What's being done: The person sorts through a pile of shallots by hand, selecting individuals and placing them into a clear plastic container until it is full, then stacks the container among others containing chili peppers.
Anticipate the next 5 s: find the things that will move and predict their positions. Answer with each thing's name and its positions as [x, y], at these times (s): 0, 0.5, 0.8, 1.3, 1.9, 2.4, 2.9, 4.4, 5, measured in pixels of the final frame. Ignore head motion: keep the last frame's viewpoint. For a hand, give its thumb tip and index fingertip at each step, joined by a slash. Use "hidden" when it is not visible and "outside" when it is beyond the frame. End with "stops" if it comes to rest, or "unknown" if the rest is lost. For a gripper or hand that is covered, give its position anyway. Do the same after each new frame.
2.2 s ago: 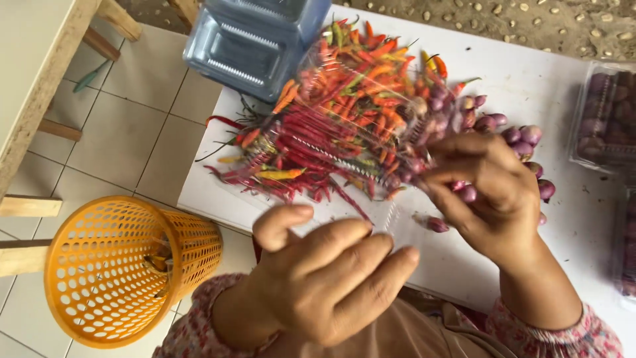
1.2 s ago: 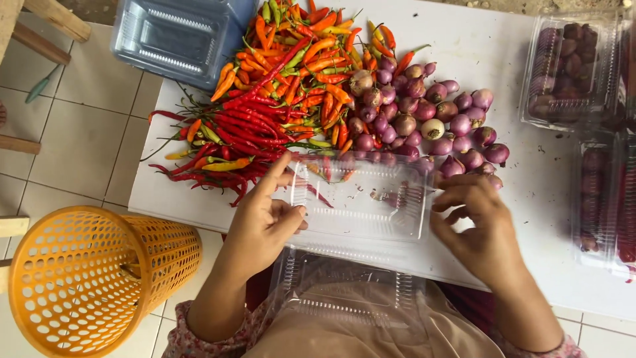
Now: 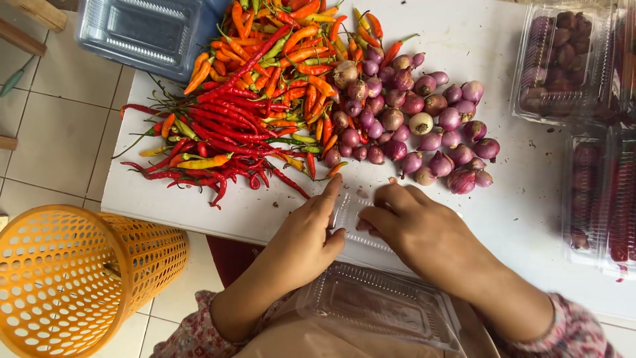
clear plastic clamshell container: [383, 266] [378, 242] stops
small reddish oval shallot: [366, 225] [360, 202] stops
small pinkish-brown shallot: hidden hidden hidden hidden hidden hidden [359, 187] [351, 177] [347, 176]
left hand: [342, 234]/[338, 175] [334, 187]/[345, 185] [369, 195]/[364, 185] [350, 174]/[358, 180] [357, 185]/[361, 184] [354, 190]/[365, 182] [357, 209]/[359, 189] [345, 227]/[342, 210] [353, 210]/[346, 205]
right hand: [383, 233]/[367, 212] [385, 200]/[356, 184] [379, 198]/[363, 189] [365, 216]/[362, 204] [363, 213]/[362, 207] [370, 205]/[384, 194] [401, 165]/[415, 145] [411, 166]/[418, 155] [421, 185]/[414, 172]

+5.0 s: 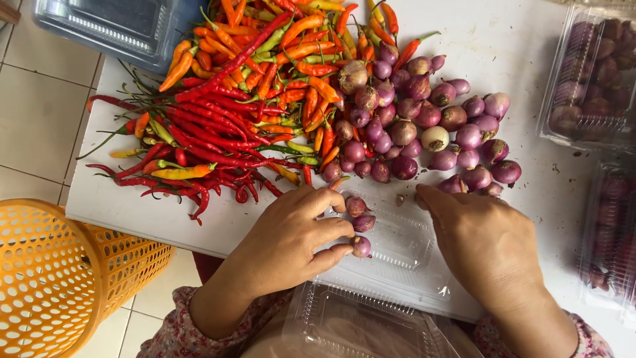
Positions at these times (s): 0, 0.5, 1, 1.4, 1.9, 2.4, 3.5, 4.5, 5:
small reddish oval shallot: [364, 223] [364, 223] [364, 223] [348, 225] [350, 228] [349, 222] [344, 225] stops
small light purple shallot: [360, 246] [356, 248] [351, 246] [347, 243] [338, 240] stops
small pale-tipped shallot: [422, 200] [414, 188] [373, 239] [363, 234] stops
round dark purple shallot: [404, 167] [404, 167] [404, 167] [404, 167] [402, 169] [378, 221] [374, 221] [371, 216] [371, 216]
left hand: [355, 243]/[348, 236] [359, 252]/[350, 235] [345, 247]/[344, 238] [353, 252]/[350, 220] [334, 249]/[350, 227] [336, 245]/[347, 234] [353, 248]/[354, 206] [367, 236]/[368, 213] [367, 239]/[364, 214]
right hand: [432, 210]/[424, 194] [418, 201]/[419, 191] [379, 252]/[370, 240] [388, 245]/[364, 231] [406, 183]/[402, 163] [380, 237]/[384, 226] [386, 229]/[383, 213] [444, 165]/[452, 154] [432, 174]/[453, 159]

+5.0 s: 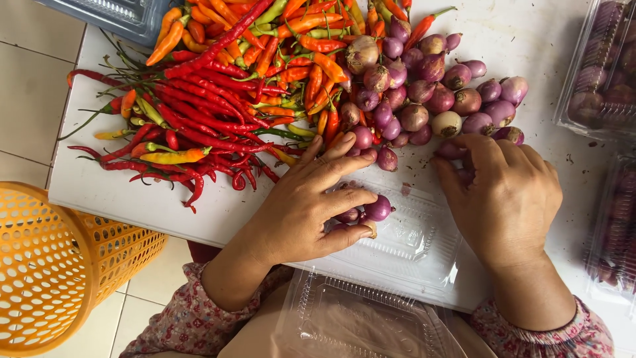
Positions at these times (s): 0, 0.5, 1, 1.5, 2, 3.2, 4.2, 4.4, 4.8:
light purple shallot: [450, 150] [412, 208] [362, 244] [362, 242] [362, 242] [362, 242] [362, 242] [362, 242] hidden
pointed purple shallot: [461, 180] [461, 180] [461, 180] [455, 183] [451, 186] [388, 223] [388, 223] [388, 223] hidden
small lilac shallot: [480, 147] [480, 147] [480, 147] [480, 147] [480, 147] [476, 149] [383, 247] [383, 246] [380, 239]
left hand: [372, 229]/[369, 203] [369, 225]/[373, 201] [365, 224]/[375, 198] [365, 247]/[388, 205] [361, 244]/[387, 211] [363, 244]/[385, 209] [366, 259]/[391, 214] [370, 258]/[392, 211] [387, 247]/[389, 215]
right hand: [439, 162]/[463, 145] [409, 206]/[427, 210] [362, 261]/[365, 251] [430, 204]/[423, 198] [453, 186]/[454, 180] [472, 160]/[488, 148] [392, 256]/[390, 253] [392, 256]/[384, 248] [401, 251]/[411, 249]

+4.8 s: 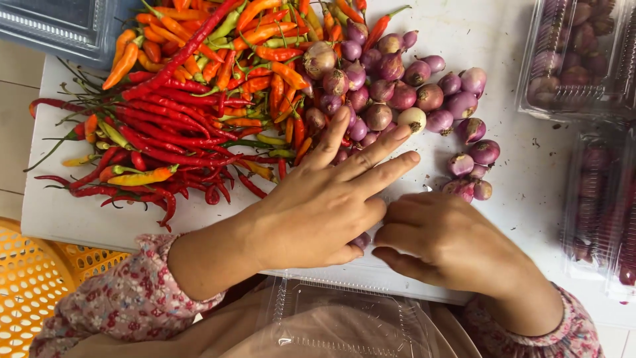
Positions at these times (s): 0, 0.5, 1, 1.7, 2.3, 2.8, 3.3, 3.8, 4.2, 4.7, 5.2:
purple shallot with brown root: [460, 164] [454, 166] [409, 209] [380, 211] [357, 213] [357, 213] hidden hidden hidden hidden hidden
glossy dark purple shallot: [484, 152] [484, 152] [484, 152] [484, 152] [485, 151] [391, 224] [378, 224] [380, 228] stops
large reddish shallot: [458, 190] [458, 190] [458, 190] [458, 190] [458, 190] [458, 190] [458, 190] [458, 190] [458, 190] [454, 194] [394, 203]
small tan-pink shallot: [481, 190] [481, 190] [481, 190] [481, 190] [481, 190] [481, 190] [481, 190] [481, 190] [481, 190] [483, 196] [438, 212]
small pointed pink shallot: [478, 171] [478, 171] [478, 171] [478, 171] [478, 171] [478, 171] [478, 171] [478, 171] [478, 171] [477, 187] [454, 211]
left hand: [362, 246]/[361, 214] [351, 229]/[352, 208] [355, 240]/[369, 194] [360, 240]/[366, 190] [355, 239]/[363, 193] [360, 239]/[364, 191] [367, 247]/[375, 192] [375, 231]/[361, 223] [372, 257]/[364, 226] [369, 252]/[362, 226] [369, 249]/[366, 223]
right hand: [373, 249]/[384, 246] [442, 168]/[469, 155] [402, 227]/[410, 211] [388, 212]/[379, 204] [482, 153]/[494, 144] [384, 245]/[388, 226] [380, 236]/[372, 225] [395, 237]/[400, 241] [458, 217]/[475, 171] [447, 217]/[457, 179] [426, 225]/[428, 206]

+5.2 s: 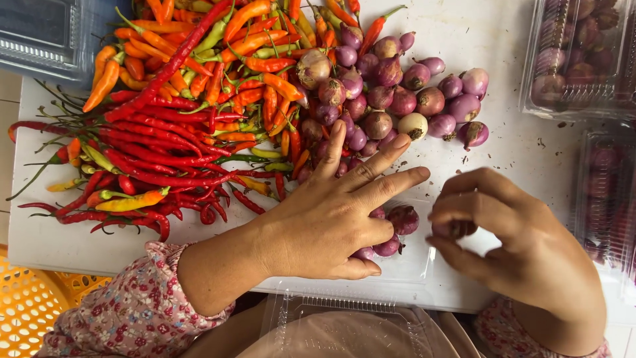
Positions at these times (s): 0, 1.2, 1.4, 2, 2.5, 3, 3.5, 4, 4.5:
small tan-pink shallot: [447, 229] [401, 260] [402, 259] [408, 243] [408, 248] [412, 242] [412, 247] [413, 242] [409, 247]
left hand: [375, 265]/[370, 238] [358, 266]/[373, 240] [348, 244]/[353, 241] [376, 267]/[371, 251] [385, 266]/[376, 255] [387, 275]/[385, 261] [391, 258]/[384, 247] [392, 257]/[385, 243] [383, 264]/[387, 235]
right hand: [434, 239]/[435, 220] [404, 266]/[398, 251] [402, 264]/[393, 249] [419, 249]/[421, 241] [419, 257]/[424, 252] [429, 247]/[431, 240] [409, 273]/[420, 248] [423, 251]/[420, 232] [418, 253]/[412, 247]

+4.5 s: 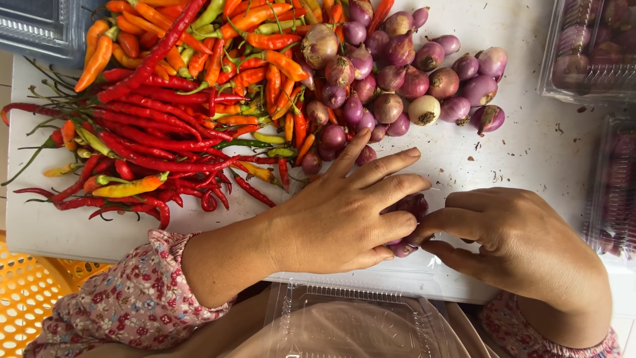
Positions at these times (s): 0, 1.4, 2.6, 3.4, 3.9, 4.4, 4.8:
pinkish-purple shallot: [454, 108] [454, 123] [450, 135] stops
left hand: [390, 254]/[394, 225] [390, 252]/[412, 212] [391, 249]/[408, 219] [370, 327]/[446, 198] [340, 253]/[346, 232] [351, 242]/[349, 236] [358, 244]/[349, 237]
right hand: [426, 243]/[421, 237] [439, 118]/[452, 71] [463, 58]/[454, 29] [422, 295]/[400, 262] [413, 268]/[399, 249] [409, 247]/[400, 225] [396, 234]/[400, 212]

